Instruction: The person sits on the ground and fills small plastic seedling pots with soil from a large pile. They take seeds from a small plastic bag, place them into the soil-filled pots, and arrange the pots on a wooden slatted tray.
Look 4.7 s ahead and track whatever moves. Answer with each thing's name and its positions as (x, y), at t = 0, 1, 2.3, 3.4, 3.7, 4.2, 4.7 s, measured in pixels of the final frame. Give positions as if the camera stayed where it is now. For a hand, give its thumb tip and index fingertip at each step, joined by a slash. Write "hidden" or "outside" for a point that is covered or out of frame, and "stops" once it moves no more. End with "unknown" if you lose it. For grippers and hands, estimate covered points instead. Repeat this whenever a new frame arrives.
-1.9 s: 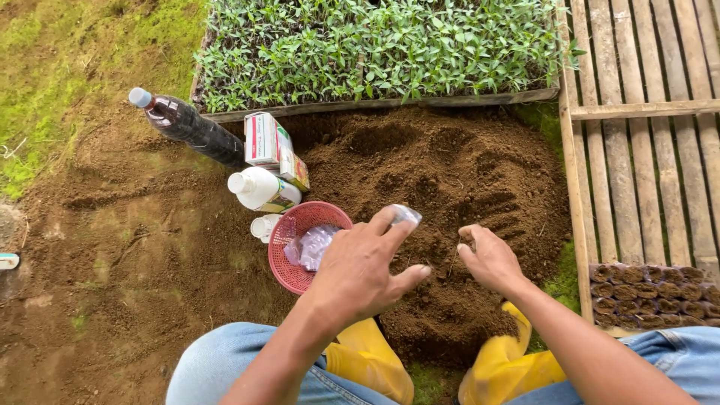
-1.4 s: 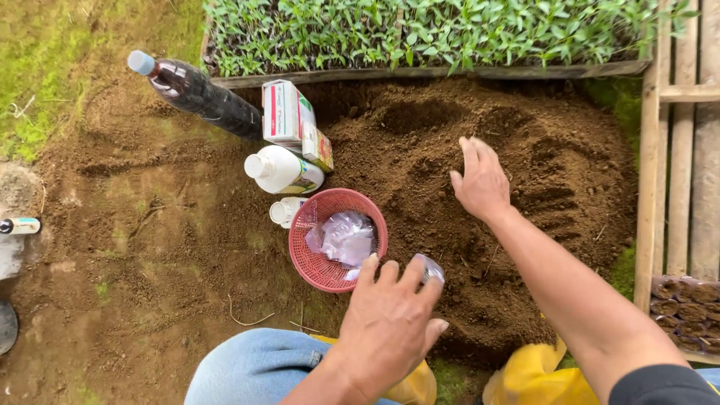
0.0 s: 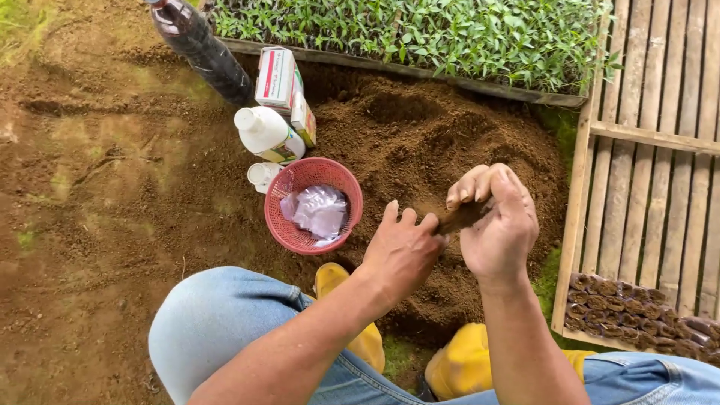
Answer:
small clear plastic seedling bag: (439, 231) (431, 212) (431, 214) (434, 209) (428, 212) (434, 217) (438, 214)
left hand: (420, 252)/(431, 250) (422, 233)/(428, 221) (423, 227)/(425, 223) (424, 229)/(429, 219) (415, 228)/(423, 221) (420, 233)/(426, 231) (425, 228)/(434, 222)
right hand: (498, 177)/(484, 199) (435, 227)/(428, 225) (475, 201)/(452, 180) (421, 259)/(429, 237) (438, 265)/(435, 264) (498, 176)/(467, 181) (466, 194)/(452, 182)

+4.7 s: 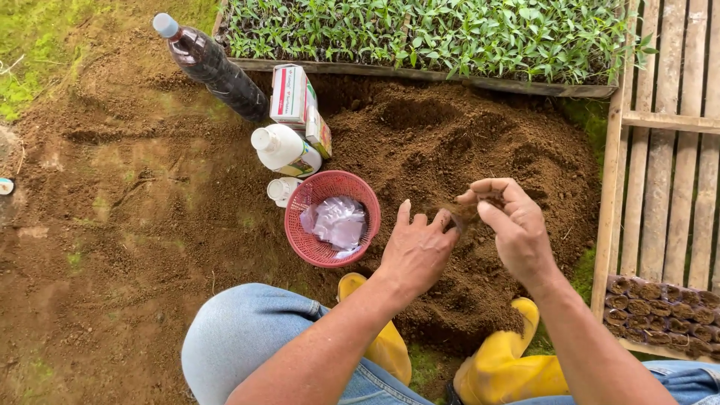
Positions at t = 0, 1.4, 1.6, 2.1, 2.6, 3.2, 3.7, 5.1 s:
left hand: (442, 240)/(452, 233) (468, 259)/(460, 244) (473, 246)/(463, 237) (459, 226)/(451, 202) (417, 179)/(423, 194) (421, 193)/(467, 219) (422, 190)/(467, 213) (432, 191)/(466, 224)
right hand: (483, 205)/(468, 193) (456, 208)/(438, 214) (466, 202)/(444, 213) (472, 199)/(439, 209) (482, 190)/(446, 202) (474, 196)/(447, 195) (481, 198)/(459, 192) (468, 213)/(461, 204)

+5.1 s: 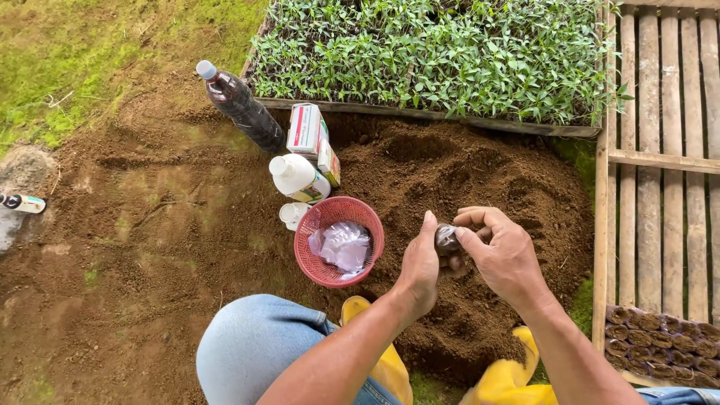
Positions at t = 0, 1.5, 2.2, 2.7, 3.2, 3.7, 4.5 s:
left hand: (429, 212)/(460, 242) (428, 217)/(453, 241) (420, 208)/(459, 228) (419, 207)/(460, 232) (424, 204)/(463, 227) (418, 207)/(459, 234) (431, 203)/(471, 229)
right hand: (461, 231)/(455, 224) (447, 245)/(445, 239) (439, 243)/(434, 230) (443, 240)/(440, 234) (446, 241)/(441, 236) (519, 189)/(507, 185) (526, 246)/(529, 245)

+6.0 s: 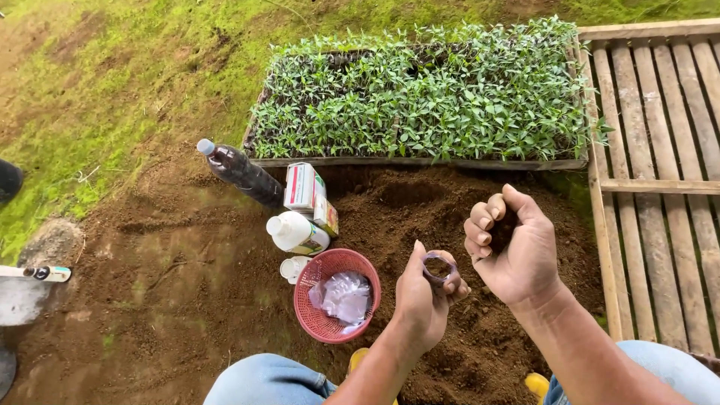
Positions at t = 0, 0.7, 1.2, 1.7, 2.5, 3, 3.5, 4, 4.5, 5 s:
small clear plastic seedling bag: (439, 270) (451, 284) (447, 283) (451, 289) (423, 271) (420, 271) (427, 272) (426, 274) (424, 275) (399, 273)
left hand: (417, 242)/(452, 261) (432, 255)/(462, 274) (428, 257)/(450, 283) (436, 262)/(456, 279) (405, 246)/(433, 259) (406, 250)/(430, 271) (405, 251)/(436, 270) (405, 250)/(436, 268) (405, 251)/(433, 271) (377, 252)/(407, 260)
right hand: (504, 190)/(503, 215) (478, 218)/(476, 256) (472, 228)/(468, 272) (473, 245)/(465, 280) (443, 303)/(418, 266) (436, 300)/(415, 275) (441, 293)/(433, 252) (444, 293)/(420, 268) (448, 284)/(426, 264) (450, 356)/(439, 326)

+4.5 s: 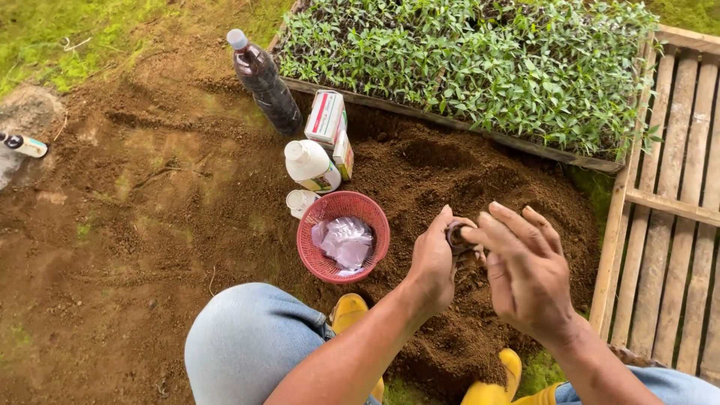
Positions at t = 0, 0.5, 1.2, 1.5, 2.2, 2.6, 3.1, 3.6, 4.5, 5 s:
small clear plastic seedling bag: (461, 236) (434, 229) (447, 251) (467, 279) (453, 254) (454, 254) (451, 259) (459, 257) (439, 248) (447, 249)
left hand: (446, 208)/(474, 234) (415, 202)/(446, 218) (430, 224)/(460, 244) (453, 250)/(481, 275) (441, 228)/(458, 251) (441, 225)/(455, 254) (438, 234)/(462, 257) (433, 229)/(469, 251) (423, 220)/(455, 243) (432, 221)/(456, 247)
right hand: (489, 250)/(476, 225) (436, 319)/(432, 290) (545, 240)/(538, 260) (548, 232)/(526, 259) (473, 274)/(456, 247) (478, 270)/(462, 244) (472, 274)/(455, 249) (451, 271)/(465, 243) (446, 290)/(448, 237) (455, 291)/(459, 246)

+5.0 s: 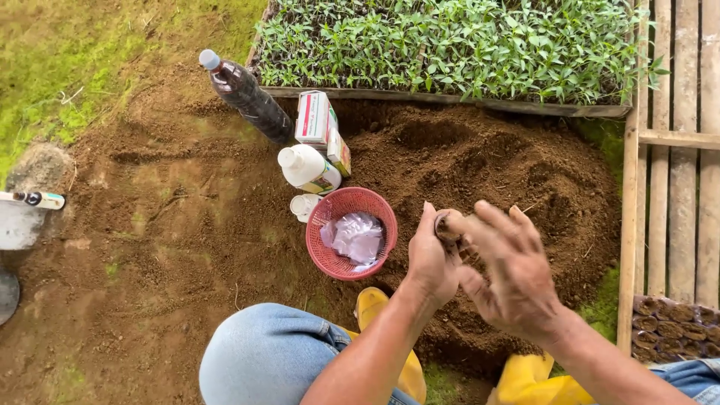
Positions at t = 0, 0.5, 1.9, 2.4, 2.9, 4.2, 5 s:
small clear plastic seedling bag: (448, 228) (488, 255) outside outside hidden hidden hidden
left hand: (428, 203)/(457, 225) (471, 224)/(502, 229) (459, 238)/(473, 255) (463, 238)/(475, 254) (488, 255)/(485, 243) (341, 154)/(326, 121) (337, 183)/(317, 121)
right hand: (460, 270)/(456, 224) (479, 268)/(495, 234) outside outside outside (354, 230)/(357, 233) (329, 216)/(330, 218)

